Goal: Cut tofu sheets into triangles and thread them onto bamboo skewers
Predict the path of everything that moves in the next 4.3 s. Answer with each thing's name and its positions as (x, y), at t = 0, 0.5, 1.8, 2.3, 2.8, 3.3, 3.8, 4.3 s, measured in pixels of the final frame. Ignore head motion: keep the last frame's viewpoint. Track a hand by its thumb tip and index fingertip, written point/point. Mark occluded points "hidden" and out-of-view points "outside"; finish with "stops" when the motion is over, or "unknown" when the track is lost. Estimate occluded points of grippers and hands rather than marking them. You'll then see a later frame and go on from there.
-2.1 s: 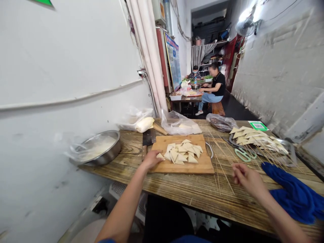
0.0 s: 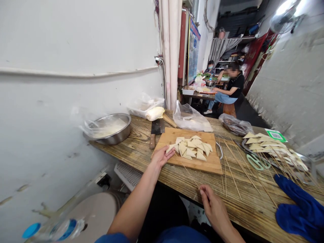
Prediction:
bamboo skewer: (192, 177) (191, 179) (193, 177) (193, 175) (193, 175) (193, 176) (196, 177) (206, 175)
tofu triangle: (170, 148) (170, 148) (182, 153) (185, 154) (184, 155) (187, 158) (194, 166) (205, 172)
left hand: (169, 147)/(169, 146) (169, 147)/(169, 146) (181, 151)/(183, 150) (184, 152)/(186, 151) (182, 151)/(185, 151) (185, 154)/(188, 154) (193, 161)/(196, 161) (191, 159)/(191, 157)
right hand: (202, 191)/(199, 190) (202, 193)/(198, 190) (198, 191)/(191, 179) (198, 190)/(192, 178) (199, 191)/(192, 179) (199, 193)/(193, 181) (200, 189)/(194, 180) (207, 182)/(201, 179)

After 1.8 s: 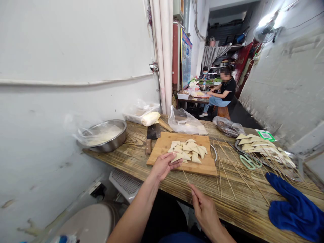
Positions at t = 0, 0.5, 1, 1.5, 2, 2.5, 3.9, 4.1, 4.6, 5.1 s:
bamboo skewer: (188, 180) (188, 178) (188, 178) (188, 179) (191, 179) (200, 177) (201, 179) (196, 180) (187, 181) (186, 182)
tofu triangle: (177, 157) (179, 157) (179, 158) (182, 161) (189, 169) (200, 174) (201, 176) (195, 178) (187, 181) (186, 180)
tofu triangle: hidden hidden hidden hidden hidden hidden (163, 152) (166, 150) (168, 155) (172, 156)
left hand: (176, 155)/(178, 153) (178, 156)/(180, 155) (176, 154)/(180, 154) (179, 158)/(182, 157) (187, 164)/(190, 164) (185, 162)/(186, 160) (162, 150)/(162, 147) (167, 152)/(165, 148) (168, 152)/(169, 151) (172, 154)/(173, 154)
right hand: (193, 194)/(187, 182) (193, 193)/(187, 181) (194, 194)/(187, 182) (194, 196)/(188, 183) (195, 192)/(189, 183) (202, 184)/(196, 182) (203, 184)/(198, 184) (199, 186)/(193, 186) (191, 189)/(185, 191) (191, 190)/(185, 190)

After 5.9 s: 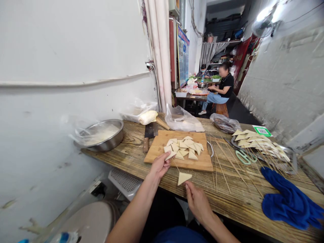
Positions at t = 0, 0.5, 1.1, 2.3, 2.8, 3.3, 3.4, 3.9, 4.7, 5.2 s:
bamboo skewer: (183, 178) (183, 179) (183, 178) (185, 176) (201, 171) (200, 171) (200, 171) (199, 171) (198, 172) (190, 177)
tofu triangle: (183, 178) (183, 179) (184, 178) (185, 176) (200, 170) (200, 171) (200, 170) (199, 171) (198, 171) (190, 176)
tofu triangle: (171, 155) (173, 157) (177, 156) (181, 161) (197, 160) (197, 161) (196, 161) (196, 161) (194, 162) (185, 168)
left hand: (171, 153)/(171, 152) (174, 154)/(175, 155) (174, 152)/(177, 151) (180, 157)/(181, 157) (180, 157)/(180, 153) (181, 159)/(177, 156) (178, 160)/(176, 157) (177, 168)/(177, 160) (166, 147)/(169, 145) (171, 151)/(171, 147)
right hand: (187, 186)/(182, 186) (186, 187)/(181, 187) (186, 188)/(181, 186) (187, 185)/(183, 182) (201, 178)/(197, 177) (202, 179)/(197, 178) (202, 179)/(197, 178) (201, 179)/(196, 178) (200, 181)/(195, 178) (194, 186)/(189, 182)

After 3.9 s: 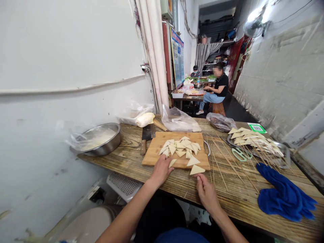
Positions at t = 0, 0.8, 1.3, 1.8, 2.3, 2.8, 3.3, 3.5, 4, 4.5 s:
bamboo skewer: (196, 171) (195, 171) (188, 177) (186, 178) (186, 178) (185, 177) (185, 177) (185, 176) (184, 175) (190, 172)
tofu triangle: (196, 170) (195, 171) (188, 176) (186, 177) (186, 177) (185, 177) (185, 177) (185, 176) (184, 175) (190, 172)
tofu triangle: (193, 161) (191, 162) (182, 168) (180, 169) (180, 169) (180, 168) (180, 168) (180, 168) (180, 166) (186, 163)
tofu triangle: (166, 153) (165, 150) (170, 152) (171, 153) (172, 155) (174, 157) (176, 158) (176, 158) (178, 159) (182, 156)
left hand: (174, 168)/(175, 161) (163, 149)/(166, 147) (169, 153)/(168, 148) (170, 153)/(168, 150) (171, 153)/(169, 151) (173, 156)/(171, 153) (174, 157)/(173, 154) (175, 158)/(173, 155) (176, 158)/(174, 155) (162, 156)/(161, 155)
right hand: (198, 179)/(194, 178) (197, 180)/(193, 178) (191, 185)/(187, 182) (190, 186)/(185, 183) (190, 186)/(185, 183) (189, 185)/(184, 182) (189, 186)/(184, 182) (189, 186)/(184, 182) (187, 183)/(183, 181) (193, 181)/(188, 179)

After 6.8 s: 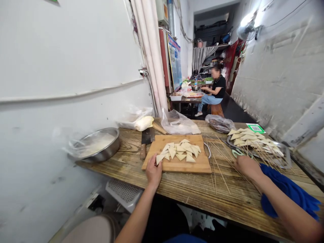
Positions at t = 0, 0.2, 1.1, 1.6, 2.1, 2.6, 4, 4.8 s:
tofu triangle: (159, 159) (159, 159) (155, 152) (161, 154) (167, 157) stops
bamboo skewer: hidden (225, 146) (219, 162) (215, 160) (209, 148) (187, 172) (183, 182) (179, 182)
left hand: (160, 161)/(158, 153) (159, 160)/(159, 155) (154, 152)/(156, 149) (160, 150)/(167, 149) (164, 157)/(167, 153) (166, 156)/(168, 154) stops
right hand: (237, 162)/(238, 166) (235, 163)/(235, 164) (223, 162)/(217, 160) (219, 167)/(218, 168) (211, 155)/(209, 157) (197, 184)/(191, 174) (189, 196)/(182, 183) (186, 193)/(180, 185)

